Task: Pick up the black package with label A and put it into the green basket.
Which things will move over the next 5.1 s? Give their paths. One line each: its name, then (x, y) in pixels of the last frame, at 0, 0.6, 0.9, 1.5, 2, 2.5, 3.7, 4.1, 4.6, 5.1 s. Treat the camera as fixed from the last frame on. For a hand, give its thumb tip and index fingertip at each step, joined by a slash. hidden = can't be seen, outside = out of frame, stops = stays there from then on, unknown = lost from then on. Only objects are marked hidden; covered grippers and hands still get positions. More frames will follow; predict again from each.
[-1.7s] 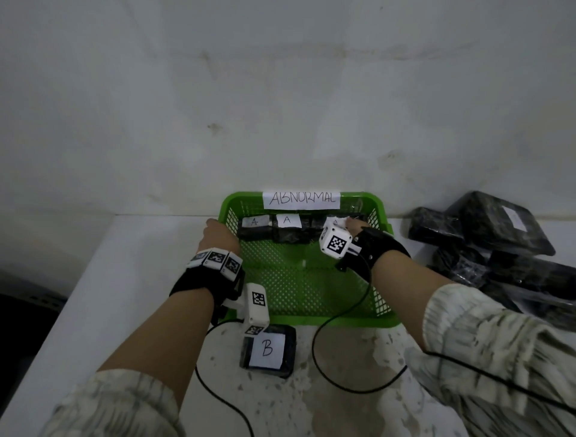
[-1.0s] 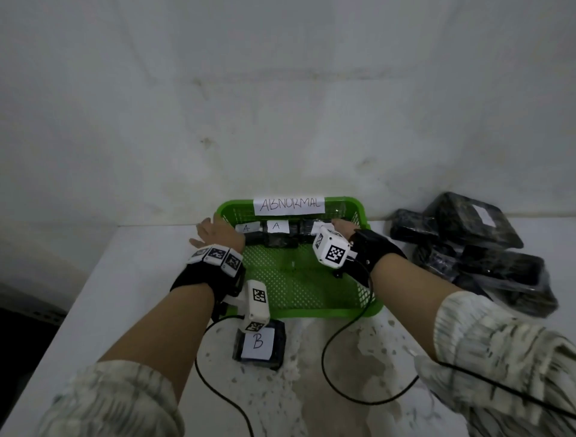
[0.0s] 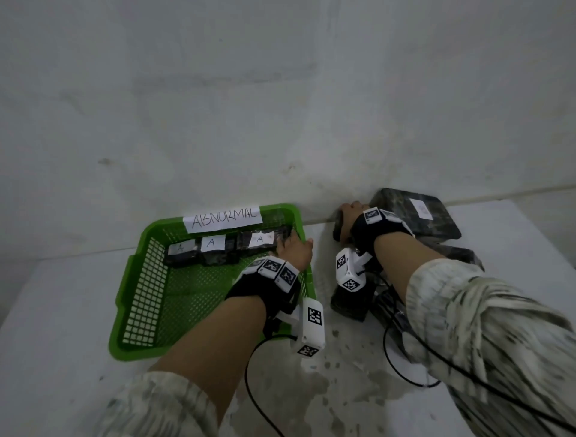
squarish black package with large A label: (343, 225) (338, 209) (324, 222) (287, 294) (280, 290) (282, 291) (290, 294) (282, 293) (272, 286) (271, 299)
left hand: (310, 240)/(292, 230) (304, 218)/(292, 213) (306, 222)/(300, 210) (267, 284)/(265, 273) (265, 284)/(260, 267) (267, 298)/(259, 263) (268, 308)/(264, 280) (265, 296)/(254, 277) (250, 286)/(256, 275) (268, 294)/(269, 279)
right hand: (339, 238)/(344, 214) (342, 210)/(331, 205) (333, 221)/(320, 226) (278, 270)/(281, 269) (277, 285)/(276, 275) (280, 317)/(274, 279) (277, 296)/(285, 271) (284, 287)/(280, 280) (295, 297)/(284, 264) (280, 292)/(269, 281)

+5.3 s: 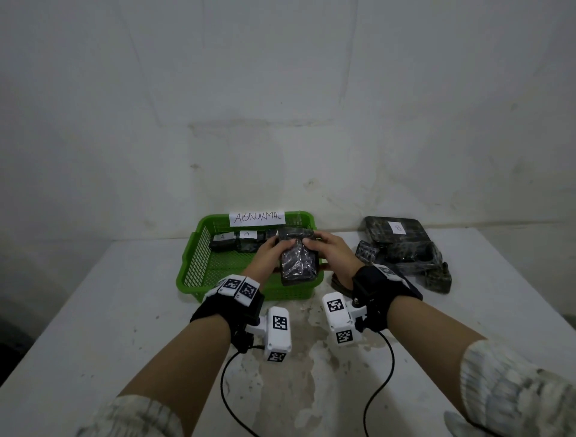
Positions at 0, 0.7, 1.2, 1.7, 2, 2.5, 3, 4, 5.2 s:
squarish black package with large A label: (298, 257) (300, 257) (298, 251) (298, 248) (301, 248) (291, 245) (298, 258) (295, 247) (302, 252)
left hand: (294, 241)/(296, 236) (294, 248)/(296, 240) (291, 253)/(292, 237) (293, 259)/(292, 238) (293, 263)/(293, 240) (290, 260)/(281, 222) (298, 245)/(294, 235) (283, 234)/(273, 225) (301, 249)/(290, 233)
right hand: (303, 239)/(300, 235) (299, 249)/(303, 235) (294, 260)/(303, 232) (303, 255)/(309, 231) (305, 264)/(311, 232) (295, 250)/(309, 223) (304, 240)/(306, 238) (311, 261)/(315, 239) (303, 252)/(294, 255)

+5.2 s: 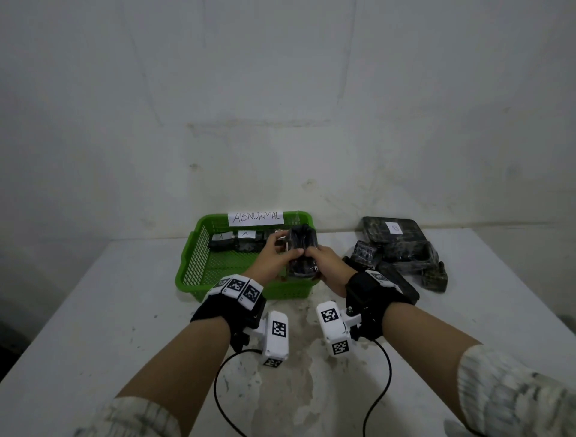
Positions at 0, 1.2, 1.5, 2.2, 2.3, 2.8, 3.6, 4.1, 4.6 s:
squarish black package with large A label: (301, 251) (301, 255) (297, 247) (302, 252) (301, 249) (298, 254) (294, 257) (297, 255) (298, 263)
left hand: (300, 248)/(289, 232) (297, 247)/(301, 252) (294, 246)/(299, 255) (301, 259)/(289, 231) (297, 252)/(286, 236) (285, 251)/(295, 252) (292, 249)/(296, 254) (292, 255)/(296, 250) (290, 250)/(287, 250)
right hand: (302, 251)/(293, 254) (294, 238)/(300, 236) (295, 244)/(292, 240) (322, 230)/(303, 274) (316, 233)/(305, 278) (303, 237)/(307, 251) (298, 250)/(306, 252) (297, 260)/(305, 249) (297, 263)/(299, 255)

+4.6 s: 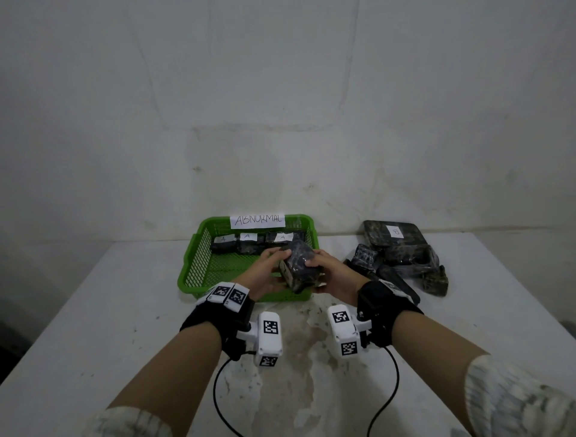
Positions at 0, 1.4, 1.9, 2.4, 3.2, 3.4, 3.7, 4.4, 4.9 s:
squarish black package with large A label: (300, 265) (246, 251) (226, 250) (221, 255) stops
long black package with small blue A label: (364, 258) (364, 258) (364, 258) (364, 258) (366, 252) (367, 253) (361, 254) (324, 251) (301, 254)
left hand: (292, 252)/(288, 253) (200, 241)/(195, 241) (198, 246)/(198, 253) (199, 246)/(197, 252) (308, 254)/(296, 247) (328, 265)/(312, 253) (326, 274)/(314, 255) (314, 241)/(305, 232) (289, 253)/(279, 232)
right hand: (299, 265)/(301, 257) (254, 247)/(254, 252) (230, 244)/(236, 251) (229, 251)/(237, 255) (347, 251)/(360, 237) (350, 256)/(366, 237) (348, 255)/(358, 243) (344, 252)/(333, 237) (312, 251)/(309, 255)

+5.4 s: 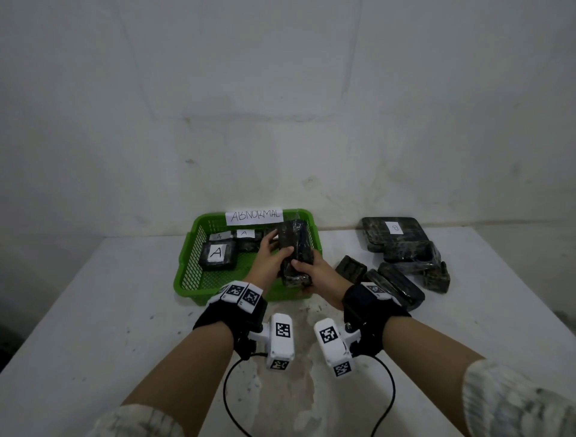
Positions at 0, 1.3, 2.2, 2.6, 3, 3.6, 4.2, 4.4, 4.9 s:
long black package with small blue A label: (295, 252) (299, 266) (308, 266) (306, 267) (304, 266) (306, 259) (299, 253) stops
left hand: (291, 246)/(279, 230) (296, 242)/(292, 233) (294, 238)/(289, 234) (301, 241)/(296, 235) (295, 238)/(297, 234) (302, 248)/(293, 228) (295, 248)/(286, 231) (296, 251)/(286, 231) (293, 259)/(283, 234)
right hand: (290, 258)/(296, 247) (304, 237)/(304, 247) (305, 237)/(304, 243) (309, 230)/(290, 241) (299, 242)/(295, 242) (306, 246)/(299, 242) (305, 246)/(297, 242) (304, 247)/(298, 240) (295, 268)/(292, 240)

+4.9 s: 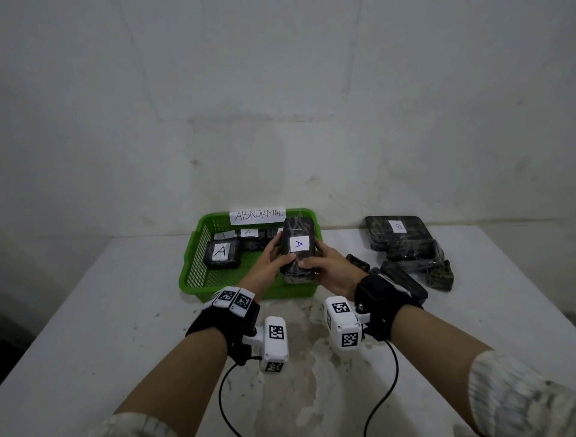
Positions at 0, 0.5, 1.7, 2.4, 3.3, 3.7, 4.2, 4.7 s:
long black package with small blue A label: (300, 249) (303, 247) (300, 247) (299, 254) (290, 260) (294, 270) (295, 266) (300, 258)
left hand: (294, 257)/(285, 232) (297, 262)/(288, 231) (297, 254)/(285, 230) (297, 244)/(284, 225) (273, 237)/(273, 233) (294, 242)/(295, 245) (296, 244)/(300, 244) (299, 257)/(295, 239)
right hand: (296, 265)/(294, 238) (295, 272)/(305, 227) (299, 264)/(305, 243) (300, 238)/(297, 247) (315, 243)/(302, 246) (296, 249)/(297, 248) (299, 250)/(294, 250) (303, 254)/(298, 248)

